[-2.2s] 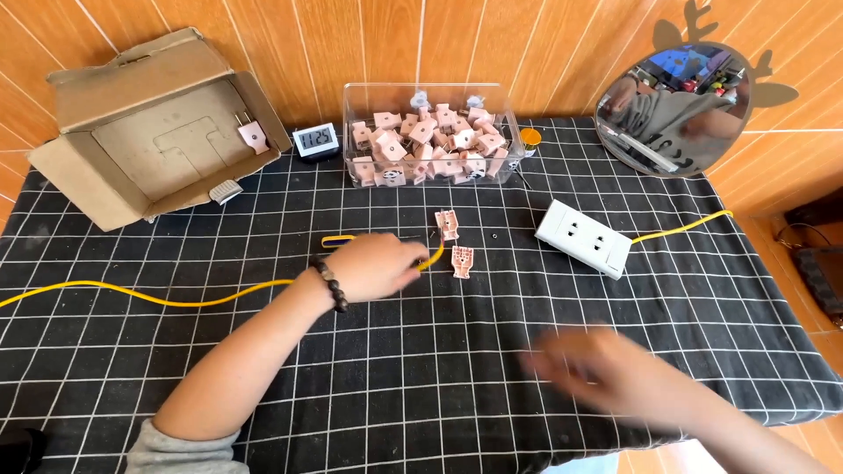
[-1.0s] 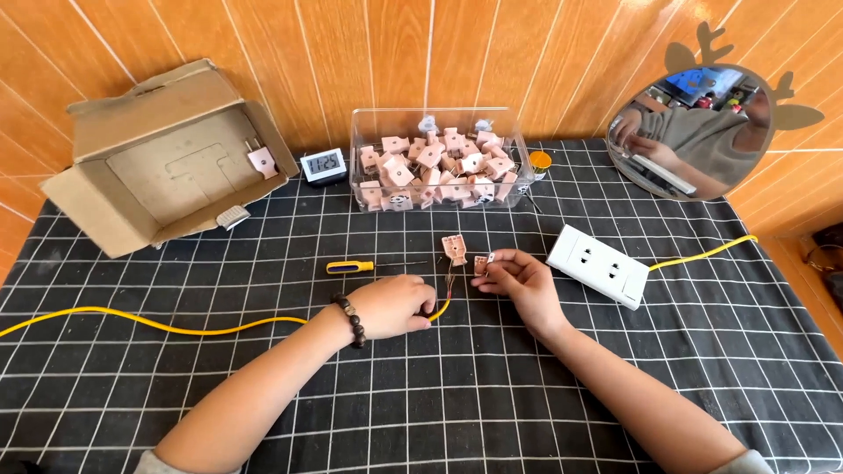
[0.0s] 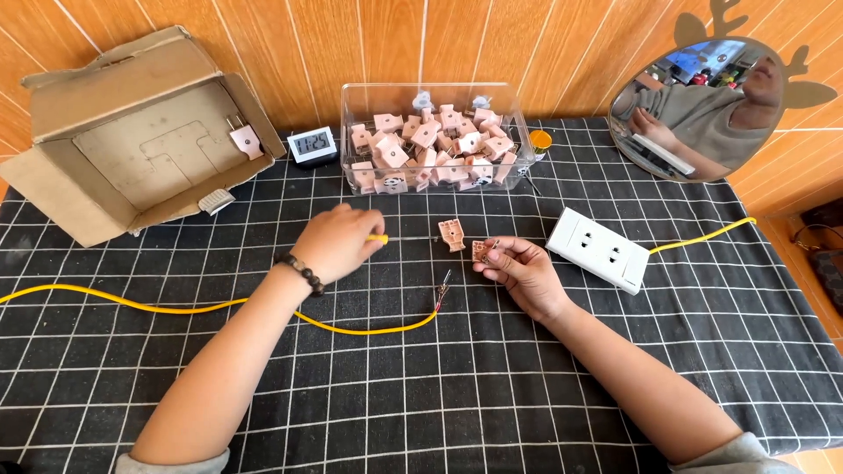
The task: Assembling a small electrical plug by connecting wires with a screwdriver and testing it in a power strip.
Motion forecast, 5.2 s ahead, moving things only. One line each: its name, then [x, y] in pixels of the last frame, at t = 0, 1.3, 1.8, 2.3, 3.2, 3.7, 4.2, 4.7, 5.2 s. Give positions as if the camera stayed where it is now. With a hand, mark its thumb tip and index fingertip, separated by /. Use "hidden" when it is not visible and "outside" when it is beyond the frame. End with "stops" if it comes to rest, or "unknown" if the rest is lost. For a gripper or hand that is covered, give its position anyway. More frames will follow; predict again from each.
yellow cable with stripped end: [237, 302] [260, 296] [258, 291] [254, 286] [227, 304] [248, 296] stops
yellow-handled screwdriver: [377, 238] [378, 255] [378, 255] [378, 255] [391, 227] [419, 247] [419, 248] [421, 248] [423, 261]
left hand: [379, 248]/[376, 239] [444, 300]/[445, 297] [439, 297]/[439, 297] [429, 294]/[428, 292] [370, 232]/[385, 225] [416, 238]/[414, 240] [417, 237]/[411, 249] [417, 257]/[428, 257] [423, 265]/[419, 251]

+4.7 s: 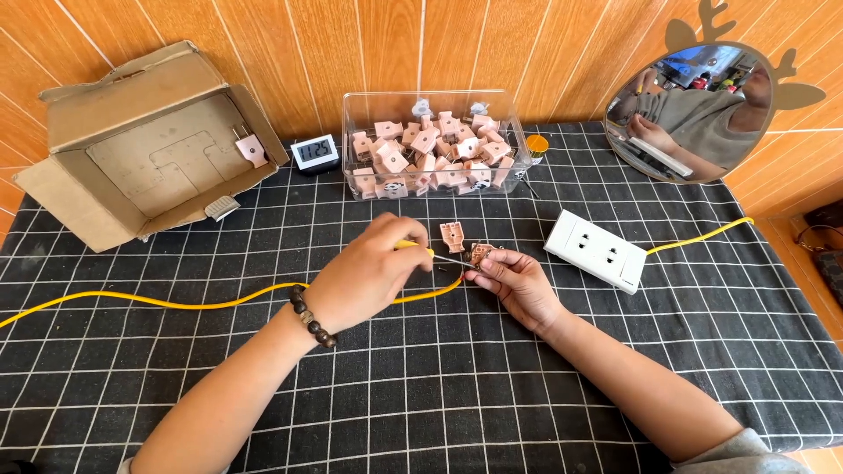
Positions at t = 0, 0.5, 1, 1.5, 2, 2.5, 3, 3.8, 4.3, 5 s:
yellow cable with stripped end: [250, 295] [250, 295] [250, 296] [242, 303] [261, 303] [261, 305] [273, 308] [277, 317] [279, 333] [265, 335]
pink plug base half: [481, 254] [480, 255] [478, 257] [477, 258] [482, 255] [490, 258] [501, 251] [491, 260] [492, 261] [472, 284]
yellow-handled screwdriver: [419, 250] [421, 262] [420, 263] [372, 241] [362, 248] stops
left hand: [415, 259]/[426, 259] [421, 267]/[418, 254] [420, 272]/[422, 263] [373, 252]/[373, 242] [436, 297]/[434, 298] [439, 277]/[444, 281] [451, 295]/[467, 273] [453, 299]/[471, 286] [459, 313]/[480, 294] [454, 280]/[459, 262]
right hand: [485, 261]/[482, 258] [483, 261]/[479, 258] [483, 261]/[479, 260] [482, 259]/[477, 256] [493, 252]/[490, 247] [484, 271]/[488, 247] [492, 255]/[481, 250] [482, 263]/[469, 247] [490, 255]/[473, 239] [467, 279]/[447, 276]

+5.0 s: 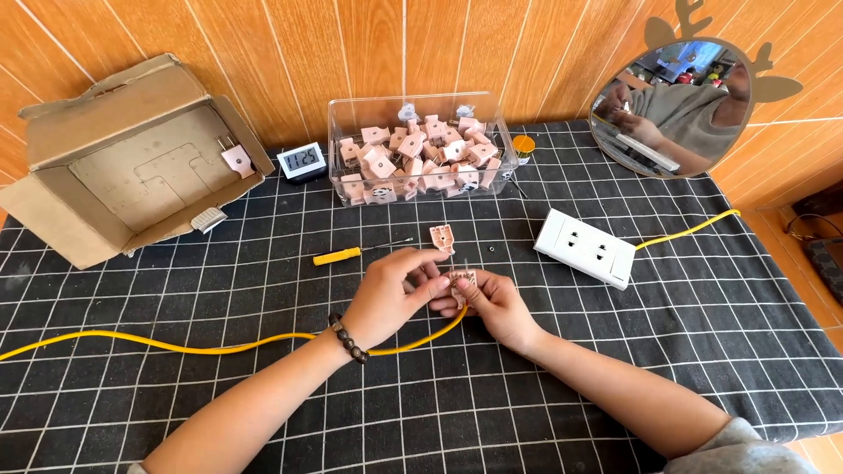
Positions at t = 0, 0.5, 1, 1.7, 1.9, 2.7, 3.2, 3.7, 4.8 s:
yellow cable with stripped end: [256, 344] [254, 348] [254, 345] [254, 342] [259, 339] [266, 333] [265, 328] [260, 333] [257, 334]
pink plug cover half: [443, 238] [443, 238] [443, 238] [438, 262] [463, 285] [460, 284] [462, 282] [461, 284] [452, 286]
left hand: [443, 281]/[448, 262] [444, 283]/[452, 274] [441, 266]/[446, 252] [440, 283]/[442, 242] [458, 308]/[460, 280] [455, 303]/[464, 284] [453, 307]/[465, 289] [424, 286]/[432, 271] [451, 296]/[449, 287]
right hand: [457, 279]/[437, 278] [450, 294]/[429, 295] [451, 288]/[433, 294] [457, 278]/[438, 283] [457, 280]/[441, 279] [459, 285]/[441, 278] [453, 295]/[441, 276] [449, 294]/[438, 278] [444, 305]/[442, 262]

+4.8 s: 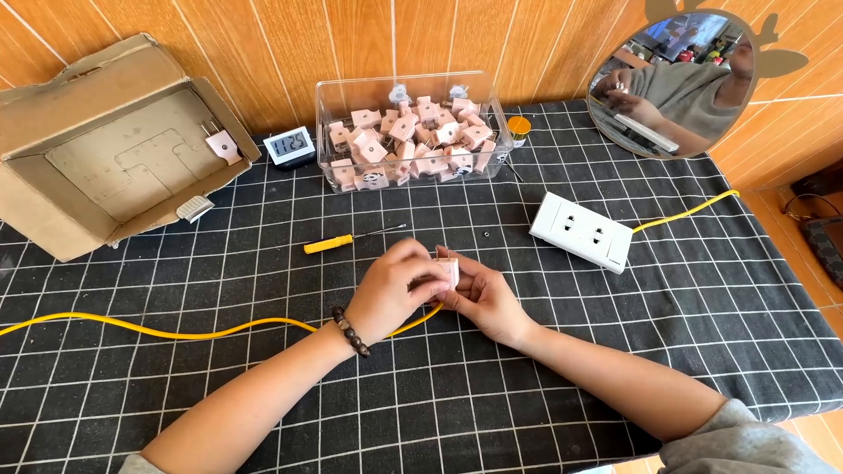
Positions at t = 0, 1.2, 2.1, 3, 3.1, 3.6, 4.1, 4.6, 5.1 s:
yellow cable with stripped end: [245, 325] [237, 325] [230, 326] [209, 334] [189, 337] [226, 320] [243, 309] stops
pink plug base half: [448, 275] [430, 260] [438, 262] [453, 249] stops
pink plug cover half: [445, 273] [433, 263] [441, 264] [453, 247] [457, 243] [455, 240] [454, 241] [455, 238] [447, 244]
yellow-handled screwdriver: [342, 240] [342, 240] [342, 240] [342, 240] [345, 241] [384, 235] [375, 256] [391, 253] [412, 263]
left hand: [444, 283]/[442, 274] [427, 257]/[431, 250] [435, 260]/[436, 246] [368, 248]/[366, 229] [345, 250]/[351, 234] [383, 243]/[399, 224] [397, 249]/[394, 258] [390, 238]/[383, 281] [417, 275]/[411, 267]
right hand: [437, 292]/[435, 249] [489, 239]/[479, 227] [455, 252]/[447, 251] [451, 259]/[449, 254] [455, 253]/[453, 250] [453, 250]/[451, 245] [451, 251]/[452, 244] [451, 251]/[452, 242] [447, 257]/[451, 248]

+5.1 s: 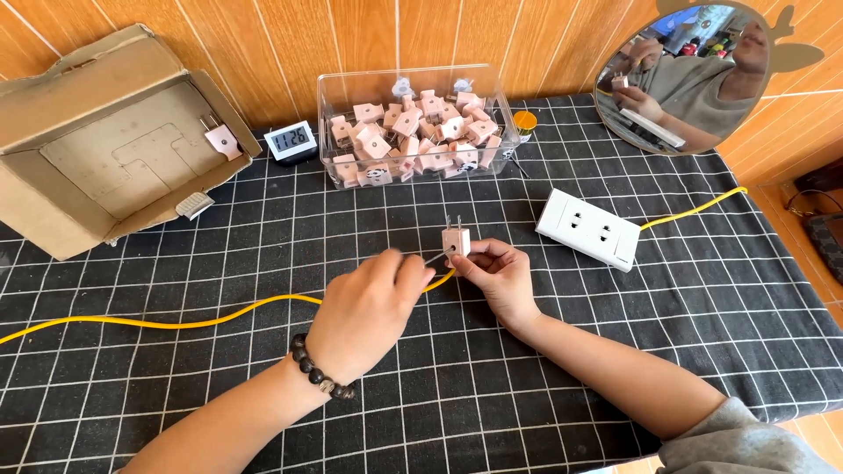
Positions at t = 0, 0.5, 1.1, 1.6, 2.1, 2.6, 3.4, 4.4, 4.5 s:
yellow cable with stripped end: [248, 308] [243, 312] [237, 316] [238, 316] [242, 315] [243, 319] [220, 326] [226, 345] [229, 327]
pink plug base half: [461, 245] [460, 245] [459, 245] [458, 247] [460, 246] [466, 242] [463, 241] [462, 272] [467, 276]
pink plug cover half: [453, 245] [452, 245] [451, 246] [450, 247] [452, 246] [458, 242] [455, 241] [457, 273] [462, 276]
yellow-handled screwdriver: [421, 267] [415, 261] [418, 265] [408, 260] [421, 269] [423, 258] [352, 224] [344, 232] [344, 232]
left hand: [426, 279]/[419, 270] [420, 274]/[413, 260] [417, 276]/[417, 269] [428, 276]/[412, 254] [420, 276]/[421, 266] [411, 269]/[422, 258] [357, 231]/[365, 218] [449, 301]/[455, 267] [448, 300]/[459, 272]
right hand: [454, 258]/[458, 248] [452, 259]/[456, 251] [447, 261]/[453, 253] [448, 260]/[452, 253] [453, 260]/[456, 253] [455, 255]/[460, 248] [454, 253]/[458, 240] [456, 259]/[453, 285] [465, 269]/[464, 288]

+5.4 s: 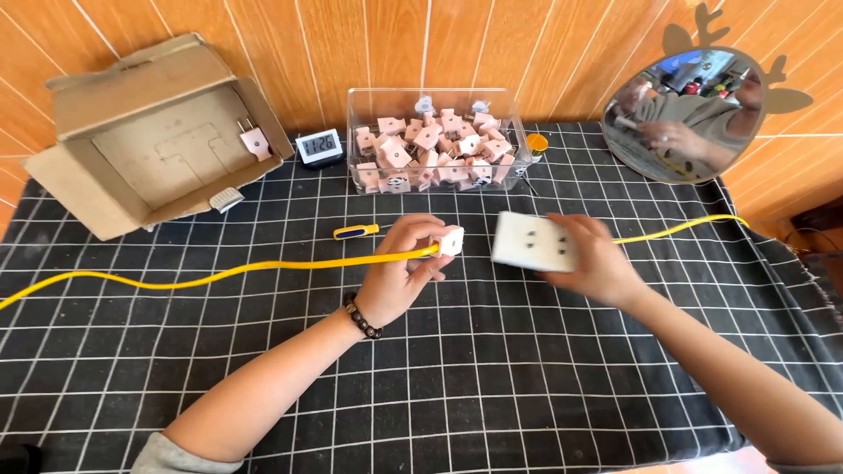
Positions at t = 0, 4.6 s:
yellow cable with stripped end: [240, 270] [222, 290]
pink plug base half: [449, 240] [425, 269]
pink plug cover half: [453, 242] [425, 276]
white power strip: [543, 244] [445, 279]
right hand: [548, 278]/[550, 220] [450, 306]/[441, 254]

